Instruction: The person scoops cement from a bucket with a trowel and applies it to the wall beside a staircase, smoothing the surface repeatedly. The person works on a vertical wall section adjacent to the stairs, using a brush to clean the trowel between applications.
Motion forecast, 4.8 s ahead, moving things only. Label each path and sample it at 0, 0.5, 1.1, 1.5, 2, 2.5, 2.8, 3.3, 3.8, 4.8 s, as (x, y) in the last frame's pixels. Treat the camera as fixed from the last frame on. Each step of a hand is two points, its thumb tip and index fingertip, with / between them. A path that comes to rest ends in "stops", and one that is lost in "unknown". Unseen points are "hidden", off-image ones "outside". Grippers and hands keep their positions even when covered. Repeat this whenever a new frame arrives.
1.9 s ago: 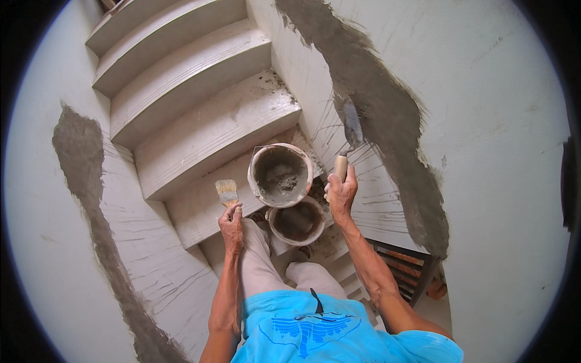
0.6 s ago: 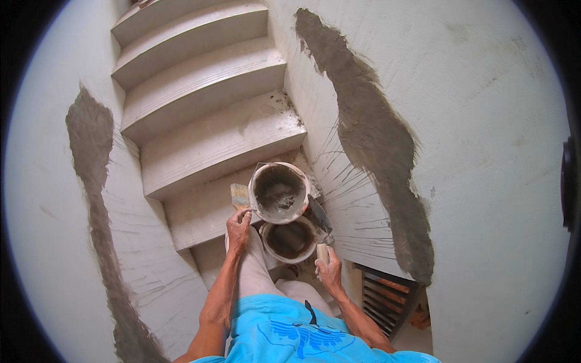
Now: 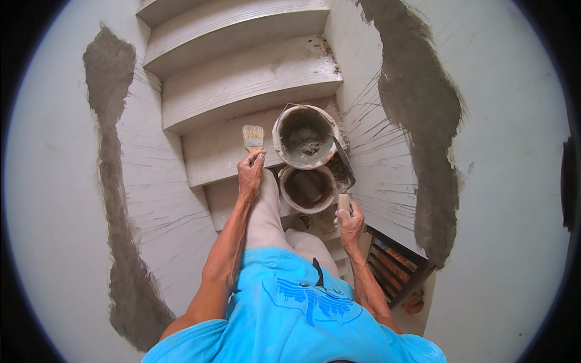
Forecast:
metal trowel with wooden handle: (346, 180) (348, 194) (331, 175) (331, 152) (315, 146) (311, 147) (305, 153) (310, 152) (311, 146) (300, 150)
paintbrush with wooden handle: (253, 142) (246, 130) (260, 83) (236, 68) (253, 83) (255, 80) (256, 80) (255, 80) (254, 80) (263, 80)
left hand: (263, 156)/(265, 154) (259, 158)/(256, 137) (261, 102)/(252, 97) (237, 80)/(237, 84) (249, 95)/(246, 97) (251, 89)/(247, 91) (250, 90)/(246, 90) (251, 87)/(245, 89) (251, 82)/(247, 88) (259, 87)/(253, 88)
right hand: (341, 210)/(340, 205) (342, 221)/(344, 219) (334, 206)/(333, 200) (341, 178)/(343, 163) (330, 151)/(332, 147) (326, 155)/(326, 151) (323, 156)/(322, 154) (326, 153)/(326, 152) (318, 158)/(325, 159) (318, 160)/(315, 152)

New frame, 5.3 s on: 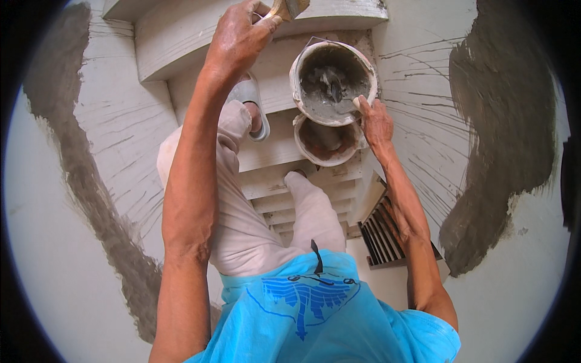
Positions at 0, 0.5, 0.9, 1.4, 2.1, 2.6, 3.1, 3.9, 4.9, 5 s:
metal trowel with wooden handle: (341, 93) (340, 93) (350, 106) (360, 115) (365, 122) (379, 149) (370, 177) (360, 190) (372, 180) (378, 175)
paintbrush with wooden handle: (287, 8) (287, 9) (324, 81) (337, 88) (326, 78) (331, 99) (333, 142) (334, 142) (347, 137) (346, 123)
left hand: (281, 19)/(271, 16) (278, 24)/(269, 21) (302, 87)/(308, 79) (319, 94)/(321, 91) (313, 85)/(311, 83) (311, 100)/(310, 98) (317, 150)/(321, 144) (333, 136)/(332, 132) (323, 143)/(328, 137) (319, 128)/(326, 122)
right hand: (366, 114)/(363, 97) (358, 119)/(361, 105) (362, 137)/(366, 129) (371, 150)/(376, 140) (376, 157)/(381, 148) (378, 185)/(377, 171) (367, 211)/(367, 198) (355, 219)/(356, 209) (364, 211)/(366, 201) (369, 207)/(374, 195)

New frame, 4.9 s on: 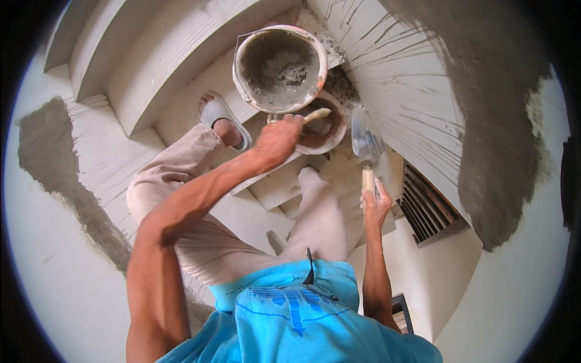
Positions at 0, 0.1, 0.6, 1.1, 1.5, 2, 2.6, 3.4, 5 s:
metal trowel with wooden handle: (368, 152) (371, 145) (309, 110) (306, 115) (308, 119) (308, 115) (317, 92) (305, 96) (303, 86)
paintbrush with wooden handle: (316, 116) (302, 103) (276, 95) (272, 93) (261, 82) (282, 90) (237, 48) (207, 26) (184, 27)
left hand: (292, 132)/(296, 124) (275, 120)/(281, 111) (246, 118)/(255, 103) (248, 106)/(254, 99) (243, 95)/(246, 89) (255, 101)/(265, 92) (217, 60)/(222, 57) (191, 45)/(192, 47) (172, 43)/(172, 43)
right hand: (368, 191)/(369, 179) (371, 184)/(375, 169) (331, 145)/(335, 127) (330, 150)/(333, 129) (331, 156)/(335, 134) (331, 150)/(334, 131) (332, 128)/(329, 124) (325, 112)/(331, 110) (328, 102)/(329, 79)

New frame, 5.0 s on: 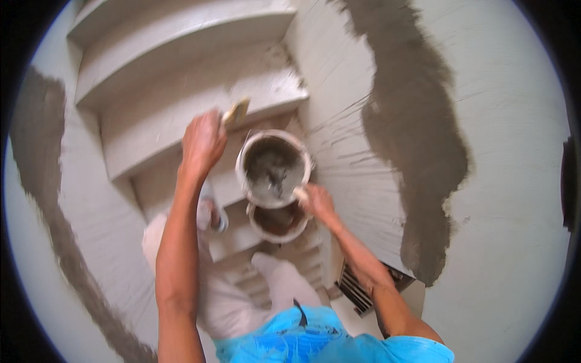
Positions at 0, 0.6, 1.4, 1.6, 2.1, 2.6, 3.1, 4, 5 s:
metal trowel with wooden handle: (284, 186) (277, 181) (275, 185) (277, 187) (277, 185) (277, 188) (275, 188) (284, 189) (326, 157)
right hand: (301, 201)/(306, 184) (295, 186)/(298, 183) (293, 185)/(296, 184) (293, 185)/(297, 183) (292, 177)/(294, 180) (293, 180)/(295, 182) (290, 174)/(291, 174) (313, 194)/(306, 191) (315, 193)/(321, 182)

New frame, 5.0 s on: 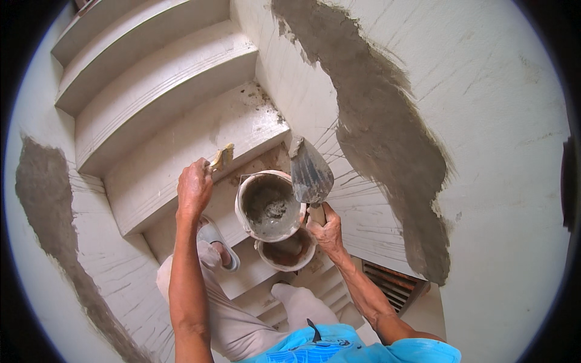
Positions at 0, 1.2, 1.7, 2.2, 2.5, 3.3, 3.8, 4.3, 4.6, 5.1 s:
metal trowel with wooden handle: (312, 186) (354, 124) (364, 118) (377, 130) (382, 139) (364, 122) (376, 129) (382, 130) (374, 127) (385, 140)
right hand: (308, 221)/(313, 210) (345, 158)/(332, 146) (362, 153)/(337, 143) (375, 167)/(349, 155) (380, 177)/(352, 163) (361, 153)/(339, 145) (372, 160)/(347, 149) (376, 162)/(349, 152) (374, 160)/(346, 148) (387, 177)/(361, 163)

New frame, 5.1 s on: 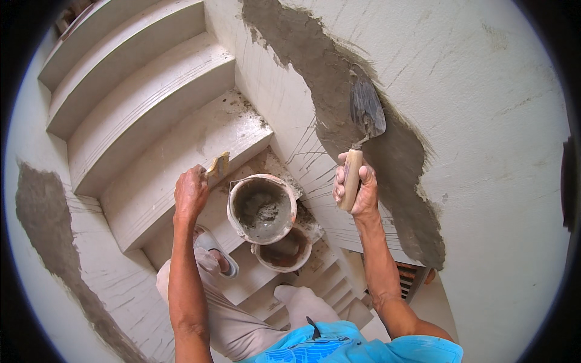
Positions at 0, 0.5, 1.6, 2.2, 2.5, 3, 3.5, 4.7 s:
metal trowel with wooden handle: (364, 132) (376, 147) (370, 141) (365, 132) (369, 143) (360, 122) (356, 127) (358, 127)
right hand: (369, 168)/(343, 157) (373, 184)/(347, 170) (376, 181)/(343, 169) (375, 168)/(341, 160) (377, 180)/(345, 170) (371, 156)/(340, 150) (366, 163)/(336, 157) (363, 163)/(336, 157)

